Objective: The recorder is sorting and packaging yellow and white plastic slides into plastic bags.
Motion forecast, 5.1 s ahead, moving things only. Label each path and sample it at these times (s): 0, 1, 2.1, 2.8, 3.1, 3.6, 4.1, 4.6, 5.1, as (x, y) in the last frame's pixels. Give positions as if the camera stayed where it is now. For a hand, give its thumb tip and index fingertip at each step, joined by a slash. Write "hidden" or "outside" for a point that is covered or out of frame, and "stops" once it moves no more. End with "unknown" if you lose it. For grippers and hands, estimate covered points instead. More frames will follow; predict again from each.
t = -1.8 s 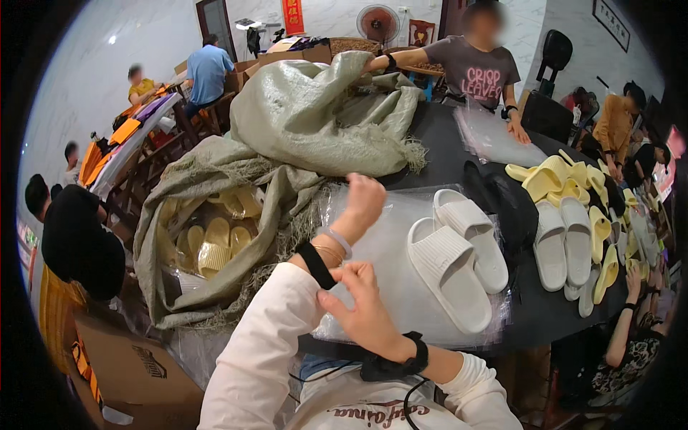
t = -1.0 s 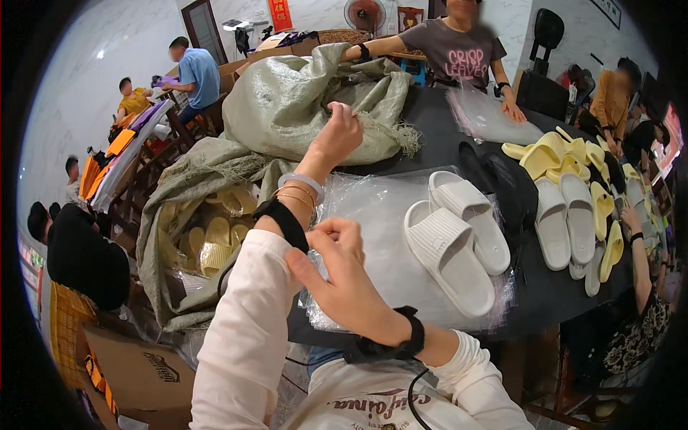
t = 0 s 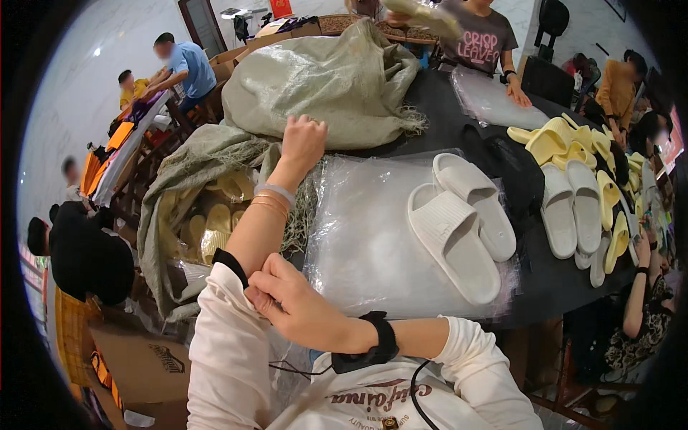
left hand: (312, 127)/(307, 126) (297, 101)/(303, 99) (253, 135)/(252, 136) (281, 145)/(277, 141) (280, 137)/(285, 142) (280, 133)/(286, 133) (362, 263)/(364, 247) (369, 241)/(370, 226) (369, 222)/(368, 203)
right hand: (251, 296)/(252, 288) (266, 287)/(250, 270) (258, 372)/(257, 360) (230, 296)/(245, 286) (246, 290)/(255, 280) (266, 313)/(268, 302) (358, 312)/(357, 309) (392, 292)/(393, 283) (391, 291)/(391, 284)

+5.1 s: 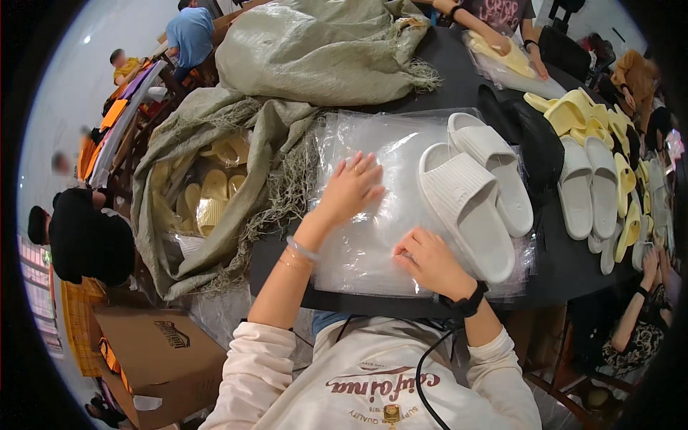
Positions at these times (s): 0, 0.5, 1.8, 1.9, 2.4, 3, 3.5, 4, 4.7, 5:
left hand: (379, 183)/(378, 162) (381, 191)/(379, 169) (342, 199)/(340, 179) (291, 181)/(290, 167) (228, 211)/(207, 216) (312, 81)/(309, 76) (423, 115)/(419, 98) (420, 144)/(423, 131) (422, 152)/(422, 137) (428, 149)/(424, 131)
right hand: (401, 260)/(402, 253) (409, 252)/(409, 250) (413, 249)/(413, 251) (415, 250)/(415, 252) (417, 248)/(415, 251) (303, 310)/(295, 274) (352, 368)/(302, 355) (337, 263)/(324, 248) (300, 231)/(304, 225) (308, 266)/(313, 235)

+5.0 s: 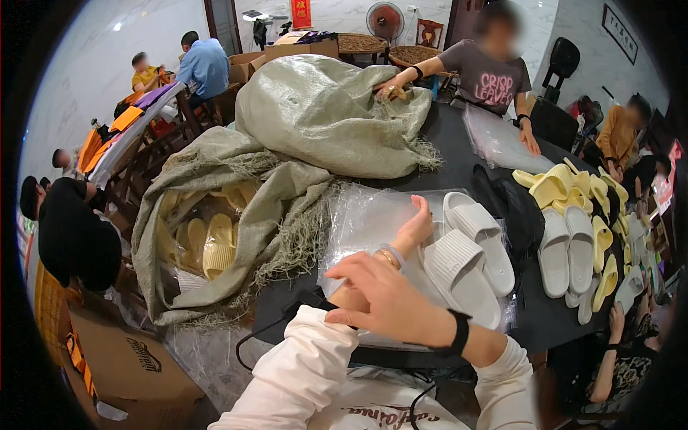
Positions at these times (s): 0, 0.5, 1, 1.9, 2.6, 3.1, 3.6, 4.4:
left hand: (422, 222)/(420, 205) (416, 206)/(415, 190) (411, 203)/(413, 188) (415, 195)/(411, 182) (394, 179)/(390, 176) (401, 192)/(396, 186) (407, 201)/(403, 192) (406, 192)/(403, 190)
right hand: (332, 316)/(337, 291) (333, 375)/(341, 361) (347, 335)/(342, 318) (345, 307)/(347, 294) (335, 330)/(353, 318) (333, 285)/(343, 273) (315, 307)/(306, 291) (335, 328)/(303, 308)

